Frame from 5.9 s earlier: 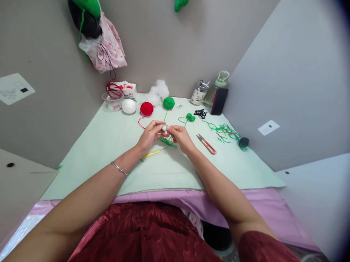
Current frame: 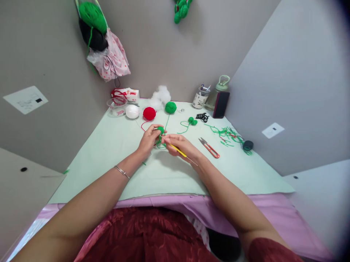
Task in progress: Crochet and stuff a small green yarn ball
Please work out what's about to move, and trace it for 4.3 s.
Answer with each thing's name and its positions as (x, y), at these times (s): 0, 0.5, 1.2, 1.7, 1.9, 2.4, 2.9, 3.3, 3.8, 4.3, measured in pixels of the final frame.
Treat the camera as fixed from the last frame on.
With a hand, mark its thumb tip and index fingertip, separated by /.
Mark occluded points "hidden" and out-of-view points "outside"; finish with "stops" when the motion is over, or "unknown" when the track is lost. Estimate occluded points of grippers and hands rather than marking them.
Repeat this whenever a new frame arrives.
small green crocheted ball: (161, 130) (164, 134) (167, 133) (162, 133) (163, 132) (163, 132) (163, 132) (163, 133) (162, 130) (157, 125)
yellow crochet hook: (179, 151) hidden hidden (178, 146) (179, 148) (182, 147) (182, 147) (182, 148) (182, 148) (172, 165)
left hand: (162, 131)/(162, 128) (168, 137)/(168, 132) (170, 136)/(172, 130) (169, 134)/(165, 132) (165, 135)/(165, 130) (166, 135)/(164, 130) (166, 135)/(164, 131) (165, 135)/(165, 133) (161, 135)/(166, 128) (157, 128)/(160, 123)
right hand: (164, 139)/(163, 144) (164, 134)/(169, 137) (167, 132)/(172, 136) (168, 136)/(164, 139) stops

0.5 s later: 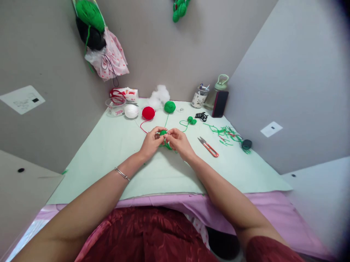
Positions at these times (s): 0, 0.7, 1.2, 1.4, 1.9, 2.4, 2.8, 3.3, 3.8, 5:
small green crocheted ball: (163, 133) (166, 132) (161, 132) (162, 132) (162, 131) (162, 132) (162, 132) (161, 130) (155, 125) (166, 131)
yellow crochet hook: hidden hidden (177, 145) (178, 147) (181, 146) (181, 147) (181, 147) (180, 147) (171, 164) (171, 164)
left hand: (167, 137)/(167, 132) (169, 136)/(171, 129) (168, 134)/(164, 131) (164, 134)/(163, 129) (165, 134)/(163, 129) (165, 134)/(163, 130) (164, 135)/(164, 132) (160, 134)/(164, 128) (156, 127)/(159, 122) (169, 134)/(165, 129)
right hand: (163, 134)/(168, 136) (166, 131)/(171, 136) (167, 136)/(163, 139) stops

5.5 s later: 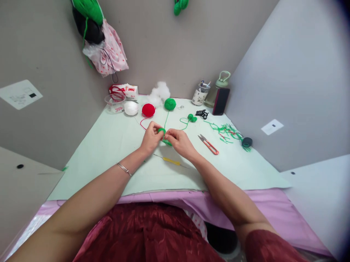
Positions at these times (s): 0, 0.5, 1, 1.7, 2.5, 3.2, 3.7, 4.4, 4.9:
small green crocheted ball: (162, 131) (163, 128) (162, 131) (168, 129) (165, 126) (159, 124) (151, 121) (159, 127) (160, 127)
yellow crochet hook: (172, 162) (172, 162) (172, 162) (172, 162) (172, 162) (172, 162) (168, 161) (178, 144) (177, 141)
left hand: (164, 133)/(160, 129) (166, 131)/(164, 126) (164, 134)/(163, 129) (169, 128)/(170, 125) (167, 128)/(167, 124) (159, 121)/(159, 123) (153, 121)/(151, 117) (162, 128)/(160, 124) (163, 130)/(161, 126)
right hand: (166, 136)/(165, 141) (169, 127)/(172, 134) (166, 135)/(166, 138) (168, 128)/(171, 134) (166, 128)/(167, 133) (160, 135)/(156, 134) (168, 162)/(167, 161) (167, 135)/(162, 136) (167, 132)/(166, 135)

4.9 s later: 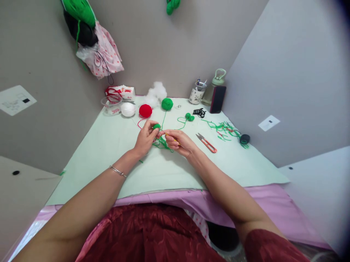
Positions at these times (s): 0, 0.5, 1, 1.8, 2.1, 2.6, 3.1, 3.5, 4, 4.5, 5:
small green crocheted ball: (157, 127) (159, 130) (158, 125) (158, 126) (160, 129) (158, 130) (161, 127) (158, 126) (165, 134) (169, 135) (169, 135)
yellow crochet hook: (174, 140) (171, 144) (169, 147) (167, 161) stops
left hand: (160, 130)/(157, 126) (161, 130)/(158, 130) (159, 127)/(161, 123) (161, 129)/(160, 124) (163, 131)/(158, 126) (159, 132)/(156, 126) (162, 127)/(160, 123) (161, 126)/(160, 123) (163, 134)/(166, 132) (147, 91)/(147, 91) (149, 87)/(149, 87)
right hand: (163, 132)/(162, 136) (160, 138)/(159, 140) (160, 135)/(157, 137) (160, 133)/(159, 131) (163, 133)/(164, 138) (159, 136)/(161, 142) (157, 138)/(159, 144) (168, 126)/(166, 132) (166, 106)/(165, 109) (145, 102)/(145, 98) (145, 104)/(146, 101)

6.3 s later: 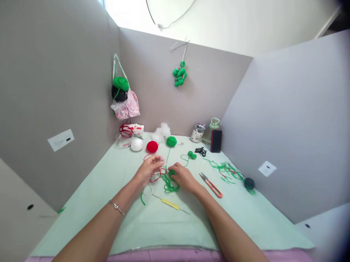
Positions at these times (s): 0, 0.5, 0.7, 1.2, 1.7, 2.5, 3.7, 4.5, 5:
small green crocheted ball: (172, 172) (172, 163) (172, 162) (167, 164) (166, 167) (166, 170) (165, 171) (163, 168) (166, 170)
small tuft of white stuffing: (159, 159) (163, 164) (166, 167) (165, 168) (164, 165) (167, 167) (166, 168) (165, 170) (168, 168)
left hand: (167, 161)/(162, 159) (168, 165)/(167, 162) (168, 167)/(166, 163) (167, 169)/(164, 162) (168, 168)/(163, 165) (170, 170)/(169, 166) (167, 167)/(166, 168) (165, 165)/(165, 164) (170, 167)/(169, 166)
right hand: (174, 175)/(167, 170) (171, 166)/(169, 160) (169, 166)/(169, 161) (167, 171)/(164, 162) (168, 171)/(163, 164) (169, 170)/(168, 170) (170, 172)/(164, 169) (168, 170)/(164, 170) (170, 168)/(170, 170)

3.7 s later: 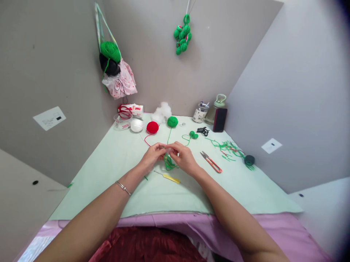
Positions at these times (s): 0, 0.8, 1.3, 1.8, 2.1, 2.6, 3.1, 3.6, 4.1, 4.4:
small green crocheted ball: (166, 151) (165, 148) (168, 150) (166, 148) (168, 148) (162, 143) (161, 143) (165, 144) (168, 144) (164, 146)
left hand: (169, 147)/(168, 148) (166, 145)/(167, 145) (171, 147)/(170, 146) (171, 148)/(169, 145) (171, 147)/(172, 145) (166, 144)/(164, 139) (165, 145)/(163, 141) (169, 147)/(168, 142) (169, 145)/(170, 142) (169, 147)/(167, 143)
right hand: (172, 152)/(165, 149) (169, 149)/(165, 150) (172, 148)/(171, 150) (170, 149)/(167, 151) (170, 149)/(168, 152) (167, 146)/(169, 148) (170, 144)/(172, 152) (166, 147)/(168, 156) (167, 147)/(171, 154) (164, 150)/(168, 156)

